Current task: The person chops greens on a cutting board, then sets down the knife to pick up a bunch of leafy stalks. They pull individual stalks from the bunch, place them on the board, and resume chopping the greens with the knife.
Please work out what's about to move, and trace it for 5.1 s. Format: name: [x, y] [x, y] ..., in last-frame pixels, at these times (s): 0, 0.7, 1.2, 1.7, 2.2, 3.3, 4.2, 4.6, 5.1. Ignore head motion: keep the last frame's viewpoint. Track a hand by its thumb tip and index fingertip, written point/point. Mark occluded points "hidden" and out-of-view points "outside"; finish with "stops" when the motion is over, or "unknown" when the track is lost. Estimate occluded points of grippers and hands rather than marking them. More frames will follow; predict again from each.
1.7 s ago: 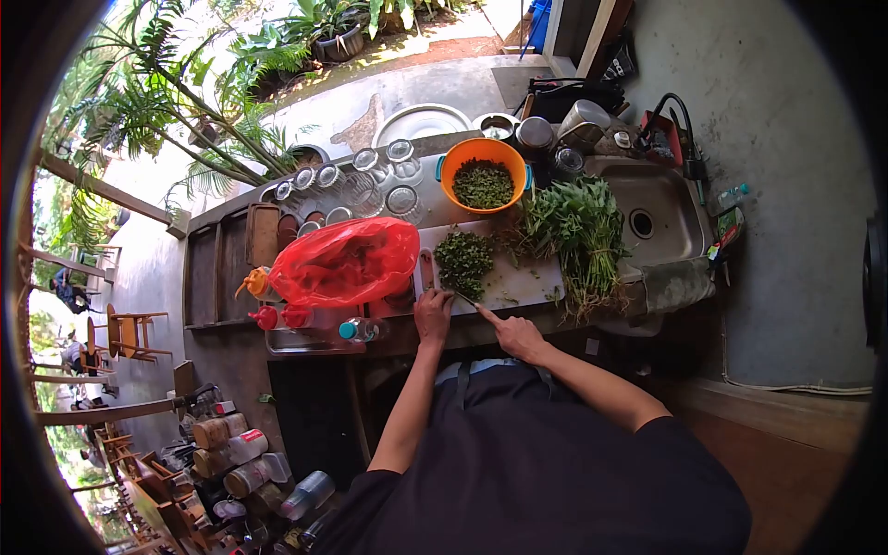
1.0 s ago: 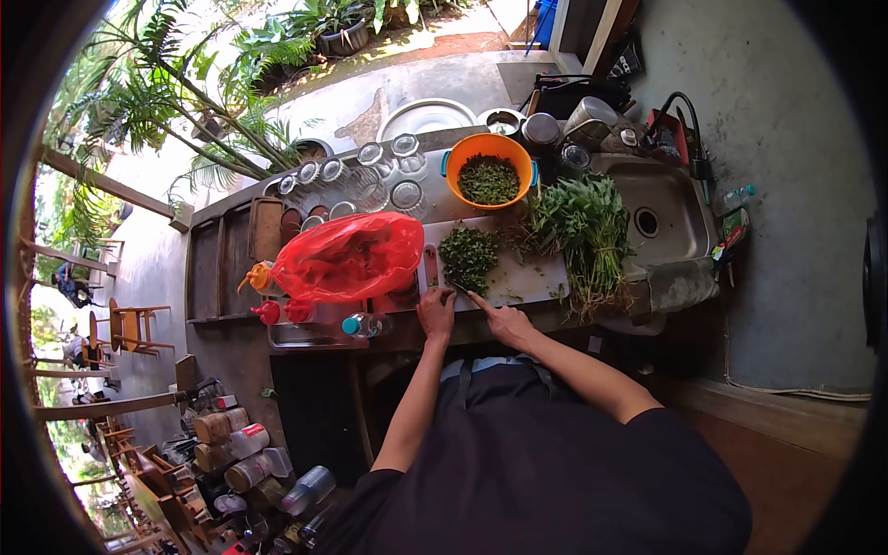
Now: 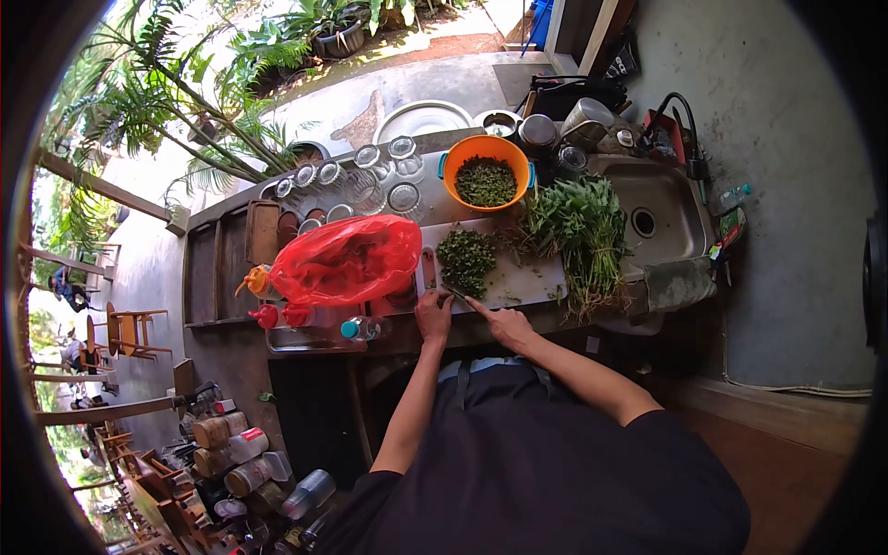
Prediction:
kitchen knife with dark handle: [465, 297] [527, 287] [522, 260] [565, 256] stops
small bunch of leafy green stalks: hidden hidden hidden hidden hidden [556, 250] [557, 255] [571, 261] [571, 268]
right hand: [497, 320]/[470, 294] [519, 295]/[529, 291] [508, 272]/[518, 262] [576, 276]/[579, 272] [569, 277]/[573, 270] [585, 279]/[590, 274] [591, 267]/[590, 273] [591, 293]/[581, 299] [573, 297]/[564, 298]

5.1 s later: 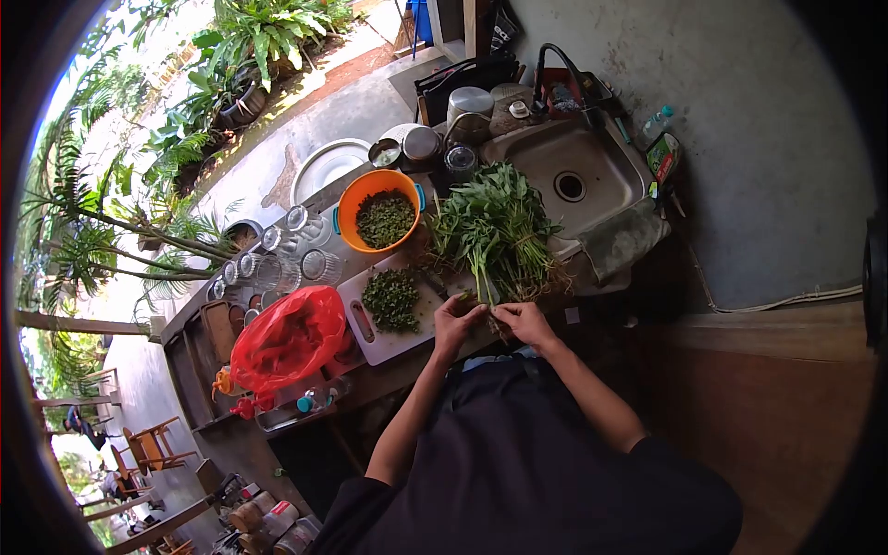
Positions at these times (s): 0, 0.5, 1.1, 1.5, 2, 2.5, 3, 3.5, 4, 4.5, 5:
small bunch of leafy green stalks: [484, 277] [490, 258] [500, 245] [486, 249] [488, 248] [484, 249] [478, 253] [469, 254] [409, 297] [377, 324] [376, 331]
left hand: [482, 302]/[478, 293] [453, 265]/[451, 265] [446, 258]/[441, 249] [443, 257]/[438, 259] [442, 260]/[437, 256] [435, 260]/[425, 253] [438, 257]/[421, 252] [448, 272]/[457, 277] [423, 295]/[429, 287] [392, 310]/[396, 309] [387, 317]/[388, 318]
right hand: [494, 307]/[489, 309] [514, 279]/[505, 283] [534, 268]/[523, 272] [523, 270]/[513, 273] [526, 268]/[516, 271] [524, 267]/[513, 270] [515, 268]/[506, 271] [503, 276]/[494, 275] [467, 299]/[463, 302] [433, 295]/[435, 289] [428, 292]/[427, 300]

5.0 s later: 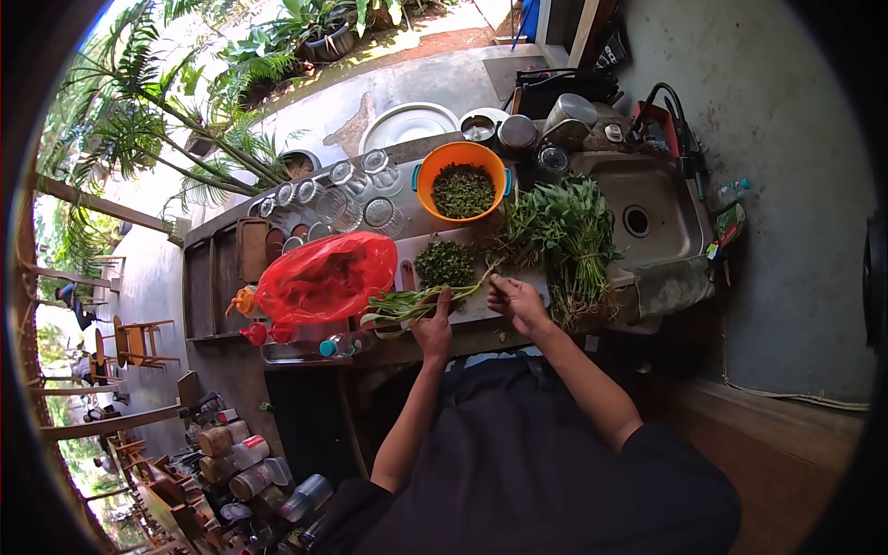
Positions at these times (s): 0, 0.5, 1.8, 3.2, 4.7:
small bunch of leafy green stalks: [430, 297] [426, 292] [424, 291] [442, 286] [453, 269]
left hand: [447, 287]/[446, 288] [438, 281]/[439, 283] [437, 283]/[437, 281] [463, 283]/[465, 283] [467, 275]/[473, 275]
right hand: [494, 275]/[489, 283] [503, 266]/[497, 272] [531, 238]/[536, 236] [534, 254]/[533, 245] [518, 245]/[524, 242]

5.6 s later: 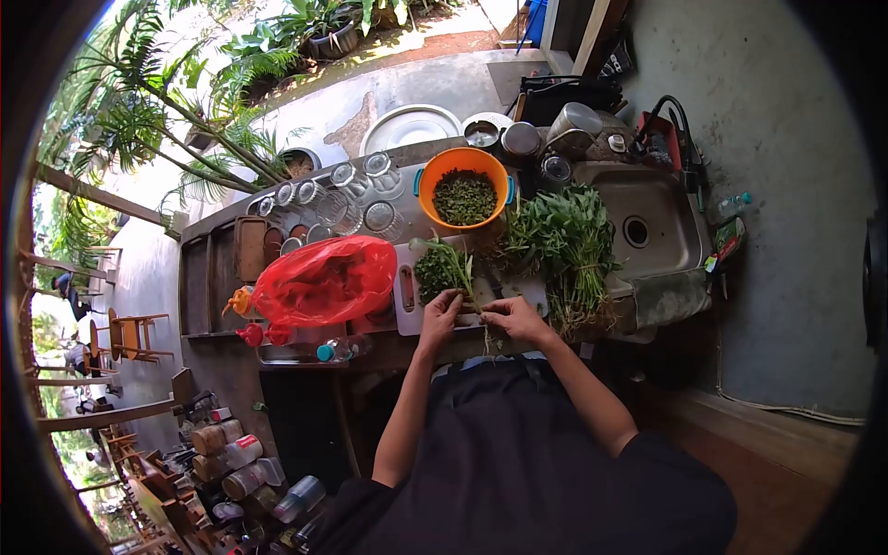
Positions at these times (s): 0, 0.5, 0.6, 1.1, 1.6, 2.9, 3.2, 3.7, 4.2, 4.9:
small bunch of leafy green stalks: [461, 279] [455, 286] [455, 286] [452, 287] [440, 287] [442, 293] [452, 318] [439, 352] [439, 339] [466, 321]
left hand: [460, 292]/[466, 288] [452, 287]/[456, 283] [452, 288]/[455, 284] [459, 295]/[460, 292] [440, 288]/[443, 282] [457, 301]/[455, 299] [462, 326]/[453, 314] [465, 345]/[465, 337] [444, 339]/[441, 331] [467, 326]/[467, 317]
right hand: [484, 312]/[479, 309] [476, 321]/[474, 313] [474, 315]/[473, 305] [468, 299]/[468, 297] [505, 279]/[503, 277] [471, 309]/[467, 304] [484, 312]/[477, 307] [471, 337]/[474, 325] [506, 288]/[510, 276] [510, 288]/[512, 287]

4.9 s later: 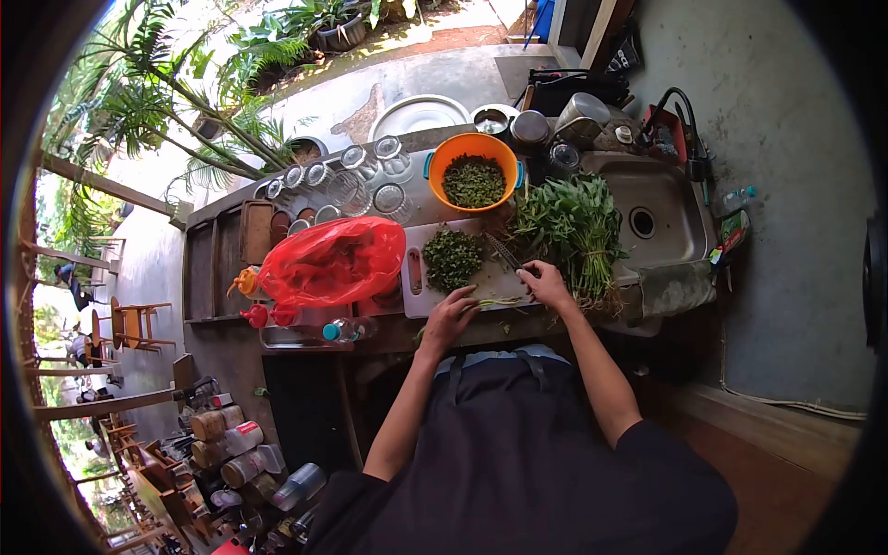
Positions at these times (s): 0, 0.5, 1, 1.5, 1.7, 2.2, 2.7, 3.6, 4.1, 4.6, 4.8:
kitchen knife with dark handle: [511, 259] [481, 271] [476, 271] [483, 284] [496, 268] [487, 307] [471, 284] [497, 297] stops
small bunch of leafy green stalks: [475, 302] [474, 301] [465, 302] [453, 299] [453, 289] [431, 305] [436, 309] [469, 292] [481, 287] stops
left hand: [476, 307]/[475, 298] [468, 303]/[468, 297] [463, 308]/[461, 296] [449, 304]/[446, 297] [449, 298]/[444, 290] [423, 319]/[418, 317] [425, 325]/[421, 320] [470, 297]/[466, 290] [475, 292]/[474, 286] stops
right hand: [519, 270]/[521, 270] [492, 280]/[491, 285] [502, 285]/[498, 275] [505, 295]/[505, 283] [510, 283]/[514, 272] [509, 309]/[512, 298] [487, 282]/[486, 271] [515, 315]/[513, 298] [518, 323]/[504, 296] stops

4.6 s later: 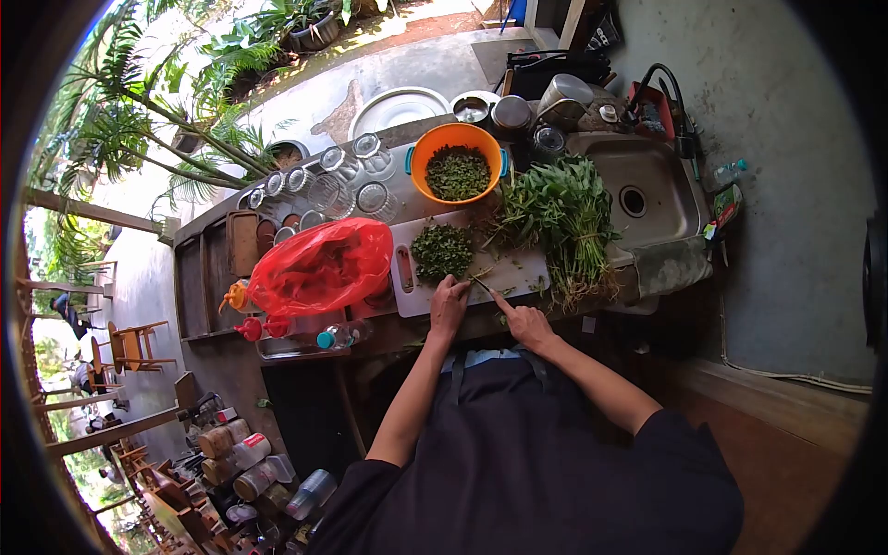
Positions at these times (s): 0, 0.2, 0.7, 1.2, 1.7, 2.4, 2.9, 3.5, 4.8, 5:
kitchen knife with dark handle: [490, 291] [490, 289] [507, 261] [485, 298] [476, 298] [472, 297] [473, 296] [468, 297] [485, 262] [484, 262]
small bunch of leafy green stalks: [472, 280] [471, 279] [468, 279] [458, 287] [452, 287] [451, 289] [447, 289] [447, 288] hidden hidden
left hand: [467, 286]/[468, 280] [466, 287]/[468, 280] [466, 284]/[466, 277] [455, 295]/[453, 290] [452, 293]/[450, 286] [451, 294]/[451, 287] [448, 291]/[447, 285] [449, 292]/[448, 286] [450, 295]/[453, 286] [447, 299]/[457, 282]
right hand: [512, 315]/[493, 287] [513, 314]/[494, 285] [528, 285]/[512, 259] [508, 316]/[491, 292] [503, 317]/[482, 293] [503, 315]/[477, 292] [504, 314]/[480, 293] [499, 314]/[473, 292] [485, 270]/[493, 259] [485, 271]/[492, 259]

